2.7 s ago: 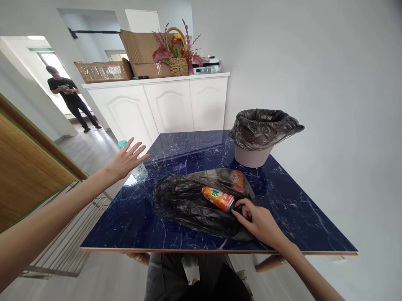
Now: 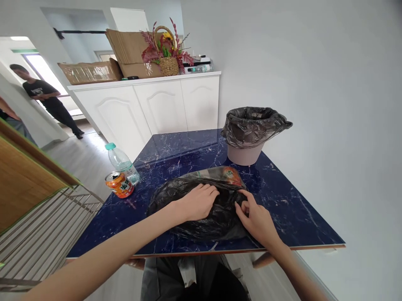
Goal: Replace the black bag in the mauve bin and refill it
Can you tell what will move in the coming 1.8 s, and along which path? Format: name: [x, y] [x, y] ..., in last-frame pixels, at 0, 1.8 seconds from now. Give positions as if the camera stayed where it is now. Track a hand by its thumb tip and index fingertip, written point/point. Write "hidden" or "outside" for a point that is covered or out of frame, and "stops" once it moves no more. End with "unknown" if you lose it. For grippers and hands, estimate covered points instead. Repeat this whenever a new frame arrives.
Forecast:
filled black plastic bag: [198, 209] [217, 202]
right hand: [237, 204]/[237, 192] [246, 200]/[254, 190]

